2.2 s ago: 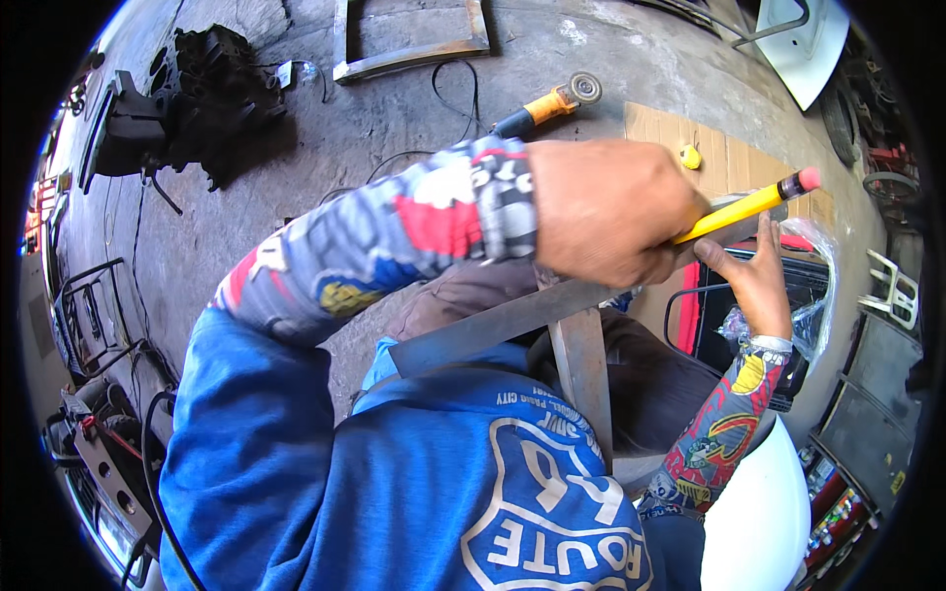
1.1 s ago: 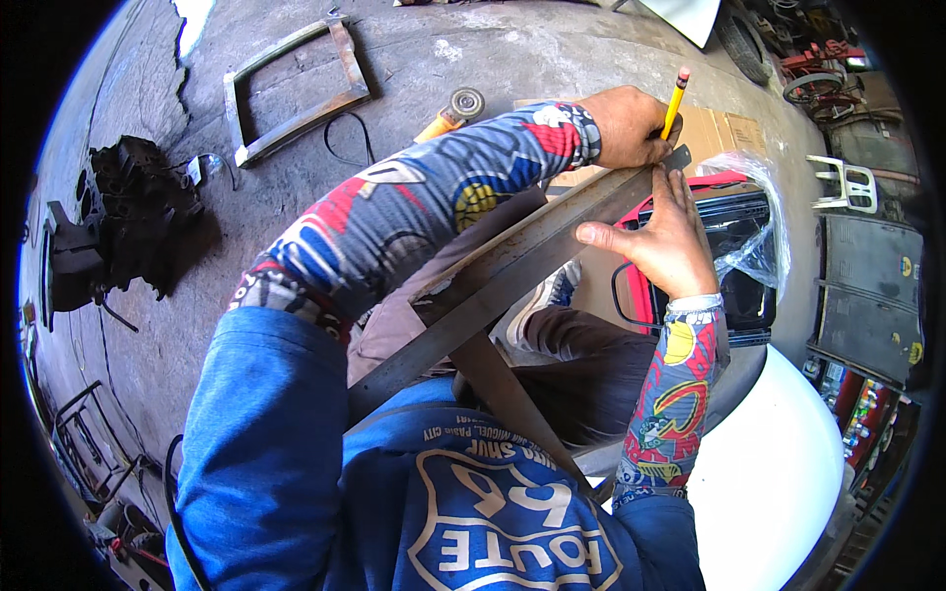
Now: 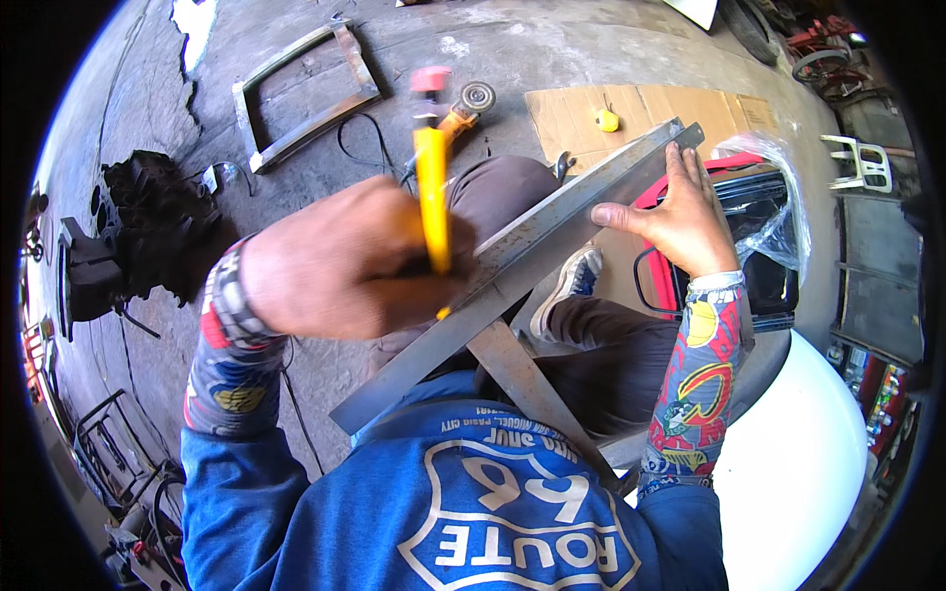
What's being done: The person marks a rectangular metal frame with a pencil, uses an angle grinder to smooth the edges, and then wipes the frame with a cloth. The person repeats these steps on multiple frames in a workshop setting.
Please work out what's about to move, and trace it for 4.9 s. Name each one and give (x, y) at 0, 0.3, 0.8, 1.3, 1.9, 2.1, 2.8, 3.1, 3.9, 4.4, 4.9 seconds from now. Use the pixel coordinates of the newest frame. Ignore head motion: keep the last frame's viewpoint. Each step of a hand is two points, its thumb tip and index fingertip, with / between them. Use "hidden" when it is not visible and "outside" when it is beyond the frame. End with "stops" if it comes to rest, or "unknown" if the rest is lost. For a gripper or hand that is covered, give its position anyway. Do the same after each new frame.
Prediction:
rectangular metal frame: (523, 376) (524, 378) (528, 381) (511, 381) (531, 366) (523, 363) (543, 383) (518, 371) (530, 354) (550, 310) (557, 298)
yellow pencil: (433, 192) (352, 351) (339, 287) (375, 261) (377, 212) (410, 204) (414, 145) (388, 132) (443, 56) (472, 54) (484, 59)
steel ruler: (517, 277) (512, 278) (438, 130) (430, 180) (452, 170) hidden hidden hidden hidden hidden hidden
left hand: (447, 290)/(449, 283) (430, 343)/(419, 304) (372, 261)/(367, 246) (386, 258)/(374, 244) (404, 192)/(403, 190) (457, 178)/(456, 166) (497, 156)/(480, 111) (466, 148)/(462, 113) (522, 61)/(522, 85) (519, 70)/(511, 101) (538, 81)/(538, 100)

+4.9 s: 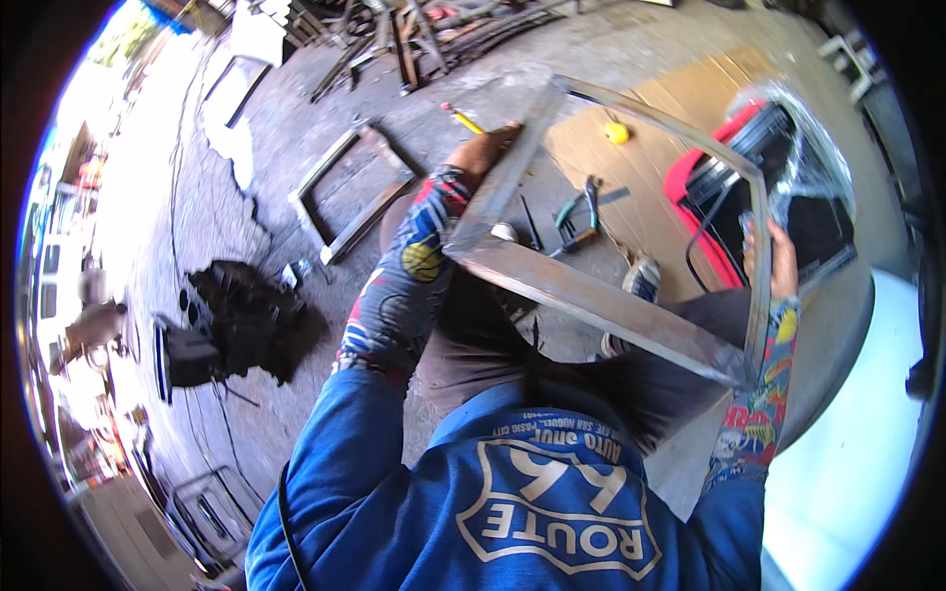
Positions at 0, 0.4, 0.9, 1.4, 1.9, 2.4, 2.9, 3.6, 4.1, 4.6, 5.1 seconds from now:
rectangular metal frame: (599, 304) (609, 289) (616, 289) (608, 298) (608, 296) (618, 288) (621, 290) (607, 300) (605, 296) (603, 293) (585, 319)
yellow pencil: (466, 121) (486, 118) (483, 116) (475, 127) (476, 121) (490, 116) (487, 115) (473, 120) stops
left hand: (513, 122)/(524, 137) (521, 130)/(531, 142) (511, 118)/(526, 137) (498, 122)/(522, 144) (505, 120)/(515, 137) (516, 117)/(527, 138) (514, 115)/(525, 135) (500, 124)/(513, 136) (492, 113)/(520, 143) (492, 113)/(520, 143) (516, 141)/(508, 140)
right hand: (768, 214)/(750, 221) (764, 217)/(745, 227) (760, 225)/(744, 235) (750, 230)/(735, 243) (754, 231)/(737, 243) (759, 229)/(743, 242) (758, 230)/(742, 241) (753, 228)/(736, 239) (748, 225)/(735, 237) (749, 223)/(736, 238) (758, 209)/(747, 202)

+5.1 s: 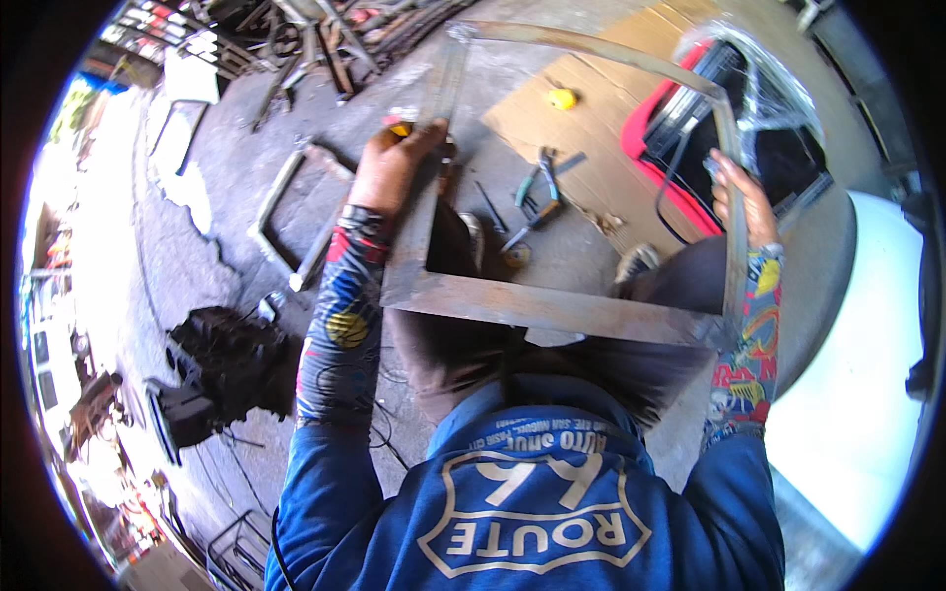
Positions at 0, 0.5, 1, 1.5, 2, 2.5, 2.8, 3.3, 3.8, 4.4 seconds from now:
rectangular metal frame: (559, 310) (561, 309) (605, 310) (597, 338) (589, 334) (587, 334) (567, 329) (550, 309) (544, 291) (545, 260)
yellow pencil: (399, 129) (428, 181) (418, 309) (473, 355) (478, 371) (480, 344) (513, 426) (504, 452) (506, 441) (479, 442)
left hand: (450, 142)/(443, 142) (445, 167)/(415, 159) (501, 282)/(514, 260) (550, 347)/(558, 334) (575, 348)/(570, 345) (561, 335)/(566, 327) (569, 372)/(561, 370) (562, 380)/(565, 386) (563, 363)/(561, 372) (549, 362)/(540, 358)
right hand: (725, 162)/(712, 155) (723, 155)/(713, 140) (707, 149)/(697, 156) (723, 167)/(713, 181) (715, 164)/(705, 181) (703, 175)/(687, 181) (691, 189)/(681, 193) (677, 195)/(682, 210) (674, 213)/(684, 225) (670, 217)/(681, 228)

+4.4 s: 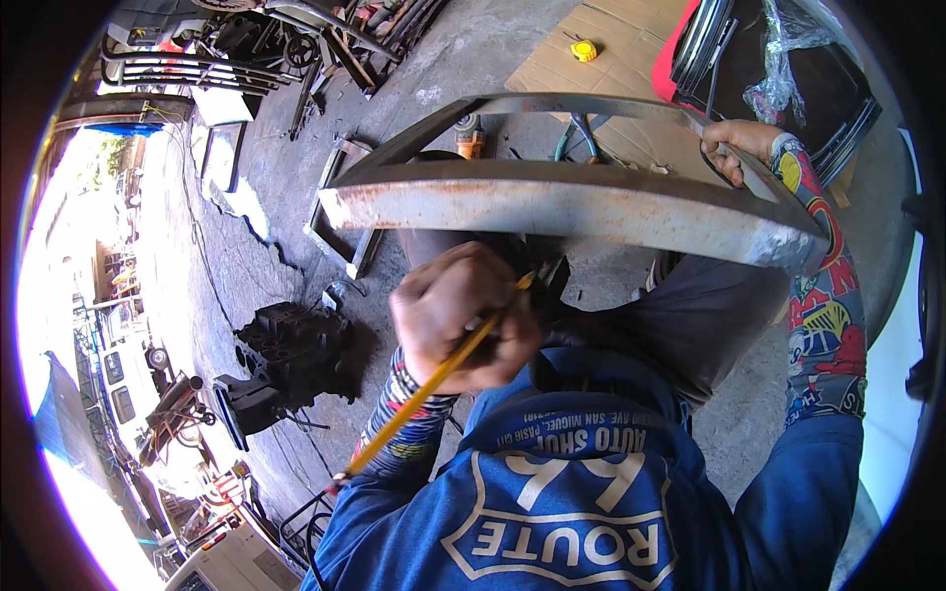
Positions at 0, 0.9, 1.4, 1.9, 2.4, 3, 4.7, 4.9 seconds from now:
rectangular metal frame: (573, 207) (582, 247) (572, 249) (573, 250) (573, 246) (571, 242) stops
yellow pencil: (432, 384) (371, 381) (457, 420) (466, 412) (479, 413) (481, 407) (501, 406) (498, 410)
left hand: (516, 295)/(500, 288) (414, 331)/(398, 251) (522, 321)/(525, 326) (534, 316)/(542, 319) (533, 325)/(542, 325) (542, 311)/(553, 315) (562, 305)/(570, 307) (565, 299)/(578, 303)
right hand: (700, 142)/(716, 155) (701, 113)/(721, 121) (695, 120)/(713, 127) (693, 124)/(711, 128) stops

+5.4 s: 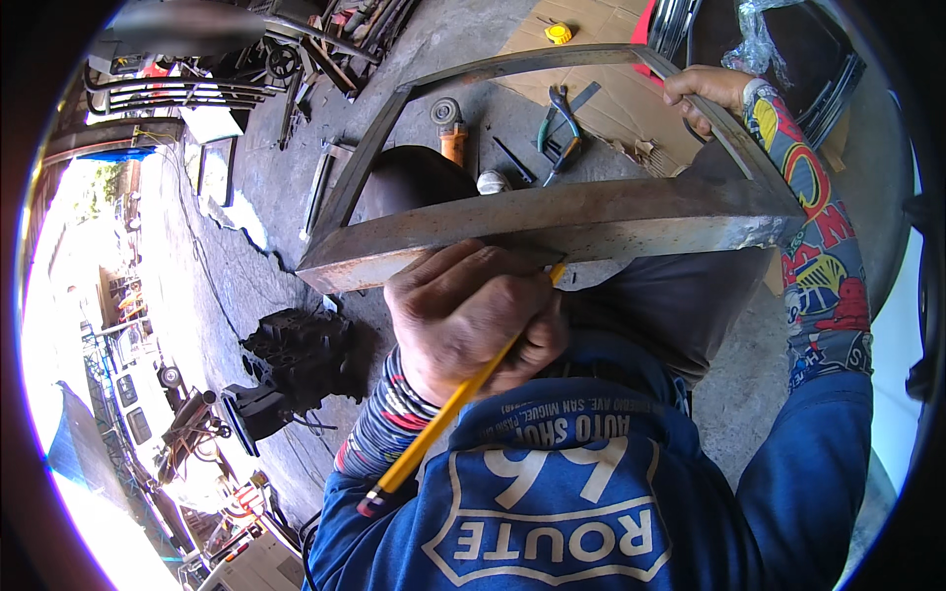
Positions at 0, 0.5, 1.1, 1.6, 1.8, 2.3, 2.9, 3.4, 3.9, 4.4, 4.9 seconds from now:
rectangular metal frame: (554, 219) (555, 218) (550, 254) (554, 231) (572, 246) (558, 258) (505, 288) (561, 288) (595, 257) (519, 319) (546, 134)
yellow pencil: (461, 396) (468, 399) (285, 283) (318, 175) (353, 195) (344, 196) (375, 253) (381, 275) (427, 221) (348, 222) (441, 176)
orange angle grinder: (451, 134) (451, 134) (451, 134) (451, 134) (451, 134) (451, 134) (451, 134) (451, 134) (451, 134) (451, 134) (463, 150)
left hand: (544, 285)/(548, 287) (552, 276)/(551, 271) (330, 231)/(325, 217) (388, 158)/(402, 165) (402, 170)/(417, 181) (342, 179)/(367, 187) (444, 242)/(454, 244) (465, 274)/(471, 257) (532, 254)/(532, 244) (359, 207)/(337, 181) (465, 183)/(454, 183)
right hand: (661, 98)/(686, 97) (661, 97)/(686, 97) (665, 72)/(677, 78) (682, 61)/(700, 66) (719, 58)/(710, 40) (752, 74)/(742, 50) (753, 116)/(750, 74) (748, 100)/(752, 54) (744, 67)/(738, 20) (800, 177)/(813, 105) (806, 188)/(848, 141)

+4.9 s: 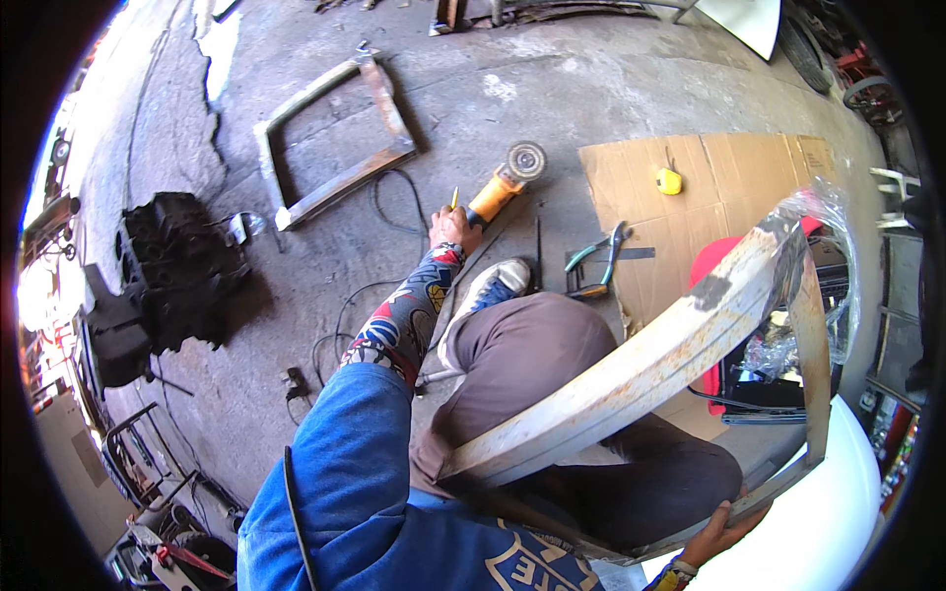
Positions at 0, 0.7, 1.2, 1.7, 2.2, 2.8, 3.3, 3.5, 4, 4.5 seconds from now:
rectangular metal frame: (643, 369) (641, 397) stops
yellow pencil: (455, 201) (524, 214) (494, 278) (461, 272) (515, 80) (573, 113) (573, 116) (578, 117) stops
orange angle grinder: (495, 192) (566, 198) (590, 205) (573, 212) (558, 223) (562, 231) stops
left hand: (474, 230)/(461, 217) (549, 252)/(536, 243) (523, 331)/(538, 244) (472, 338)/(499, 263) (479, 114)/(490, 126) (536, 126)/(531, 131) (541, 128)/(529, 132) (544, 128)/(535, 130) (553, 139)/(544, 131) (555, 142)/(544, 133)
right hand: (730, 505)/(771, 497) (623, 239)/(598, 236) (604, 140)/(598, 147) (567, 159)/(566, 160) (552, 182)/(550, 183) (559, 184)/(556, 187) stops

